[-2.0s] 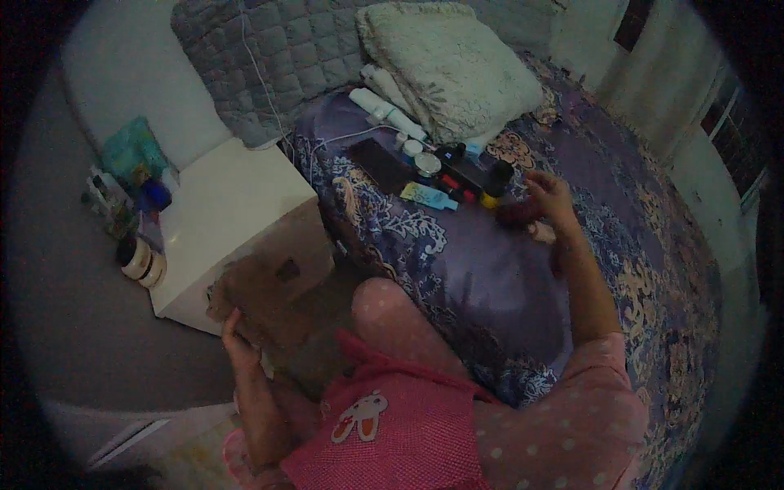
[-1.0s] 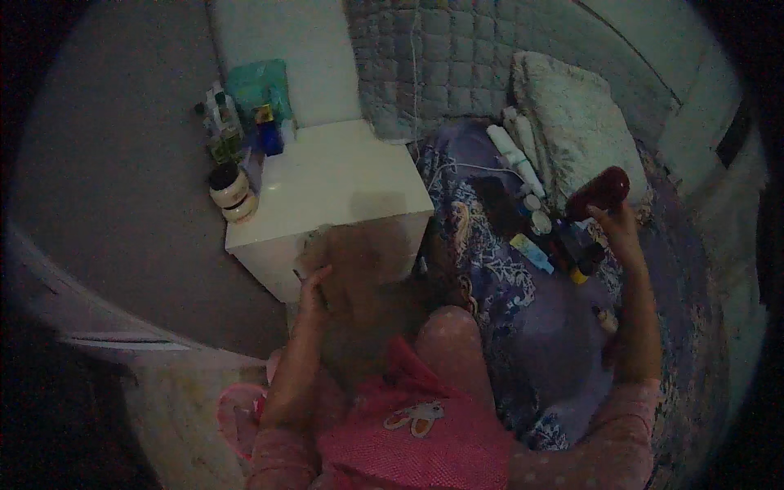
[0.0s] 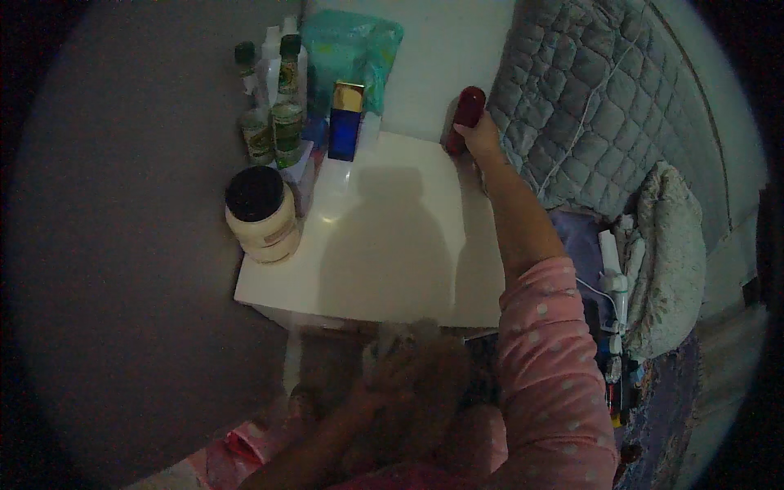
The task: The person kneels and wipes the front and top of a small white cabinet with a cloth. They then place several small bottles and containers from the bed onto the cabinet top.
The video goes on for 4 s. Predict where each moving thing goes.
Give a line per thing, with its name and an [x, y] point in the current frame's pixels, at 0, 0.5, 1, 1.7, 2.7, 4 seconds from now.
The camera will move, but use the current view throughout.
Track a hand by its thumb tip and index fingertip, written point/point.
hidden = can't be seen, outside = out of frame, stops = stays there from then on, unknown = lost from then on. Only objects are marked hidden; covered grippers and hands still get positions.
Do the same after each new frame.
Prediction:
brown cloth: [419, 380] [416, 382] [417, 375] [378, 372] [372, 372] [387, 377]
slim red bottle: hidden hidden hidden hidden [611, 481] [650, 483]
left hand: [401, 378]/[401, 352] [401, 379]/[401, 357] [395, 374]/[399, 354] [335, 383]/[363, 365] [341, 367]/[356, 344] [360, 371]/[372, 351]
right hand: [449, 127]/[470, 112] [454, 127]/[465, 115] [463, 139]/[471, 135] [645, 356]/[645, 329] [603, 465]/[606, 462] [656, 445]/[650, 444]

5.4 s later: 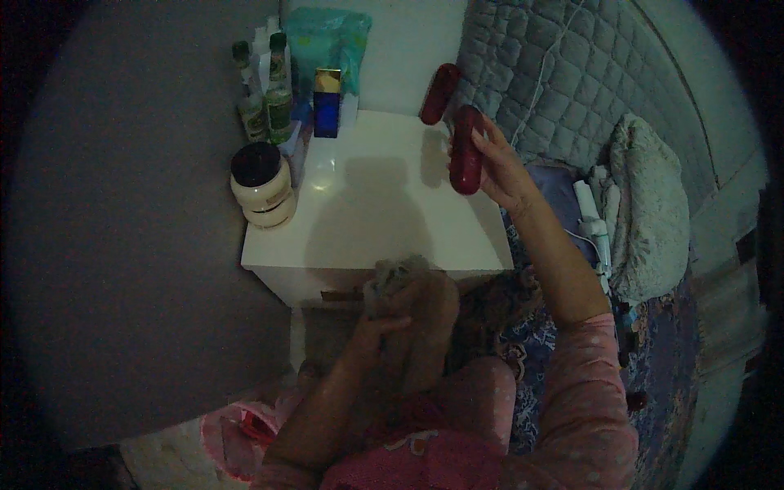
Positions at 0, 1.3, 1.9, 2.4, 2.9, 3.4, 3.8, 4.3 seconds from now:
brown cloth: [414, 312] [414, 317] [415, 320] hidden hidden hidden hidden [393, 321]
slim red bottle: [466, 149] [465, 158] [455, 155] [424, 118] [380, 90] [371, 90] stops
right hand: [476, 134]/[469, 115] [465, 151]/[460, 136] [464, 164]/[462, 137] [416, 108]/[438, 89] [374, 89]/[388, 76] [363, 93]/[374, 76] [424, 101]/[449, 90] [411, 112]/[426, 104]

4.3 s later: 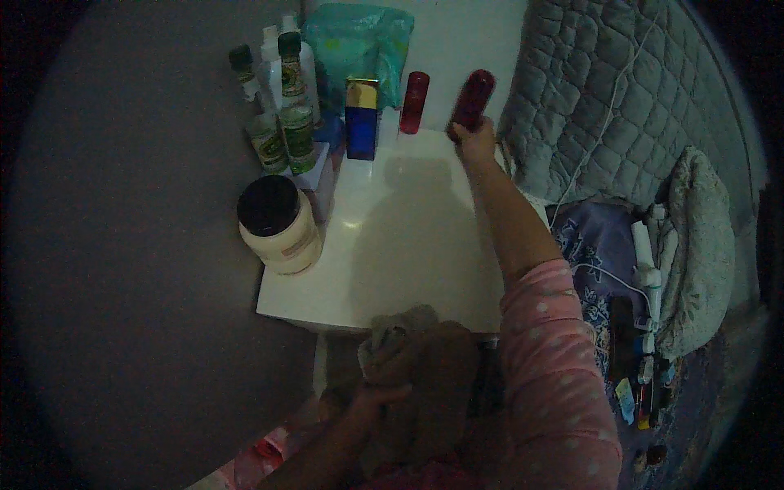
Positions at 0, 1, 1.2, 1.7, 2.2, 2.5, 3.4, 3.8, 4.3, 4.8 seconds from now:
brown cloth: [424, 374] [384, 349] [389, 355] [391, 365] [405, 366] [411, 364] [414, 372] [407, 371] [382, 363] [381, 373]
large dark red rounded bottle: [470, 104] [450, 105] stops
round dark red jar: [657, 454] [657, 454] [657, 454] [656, 444] [684, 424] [661, 308] [475, 128] [488, 136] stops
left hand: [407, 389]/[409, 364] [353, 364]/[368, 339] [349, 361]/[363, 329] [354, 360]/[369, 337] [367, 369]/[379, 350] [379, 367]/[390, 352] [381, 370]/[389, 352] [365, 370]/[377, 352] [347, 364]/[355, 344] [349, 374]/[361, 348]
right hand: [455, 128]/[471, 119] [482, 246]/[484, 207] [612, 353]/[612, 327] [647, 444]/[660, 429] [676, 416]/[693, 413] [634, 312]/[666, 270] [462, 136]/[493, 122] [469, 153]/[497, 127] [637, 356]/[641, 340] [639, 407]/[647, 390]

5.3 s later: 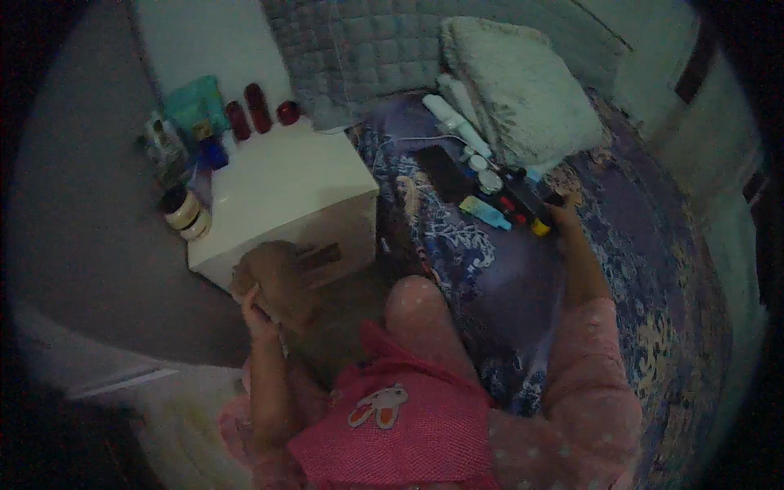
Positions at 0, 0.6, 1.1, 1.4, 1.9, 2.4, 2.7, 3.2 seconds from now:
brown cloth: [278, 282] [301, 270] [298, 288] [312, 298] [303, 294] [286, 278] [295, 275] [310, 271]
black round jar: [554, 203] [307, 177] [197, 244] [191, 246] stops
small yellow container with dark lid: [540, 225] [540, 225] [540, 225] [540, 225] [540, 225] [540, 225] [540, 225] [580, 204]
left hand: [255, 287]/[263, 273] [289, 277]/[297, 268] [275, 265]/[283, 263] [279, 266]/[290, 260] [271, 265]/[285, 261] [266, 272]/[273, 265] [271, 276]/[277, 264] [291, 277]/[298, 275]
right hand: [544, 201]/[555, 191] [322, 187]/[323, 151] [210, 254]/[207, 225] [205, 257]/[210, 229] [199, 259]/[212, 236] [308, 219]/[311, 195] [541, 208]/[554, 190] [570, 203]/[575, 192]

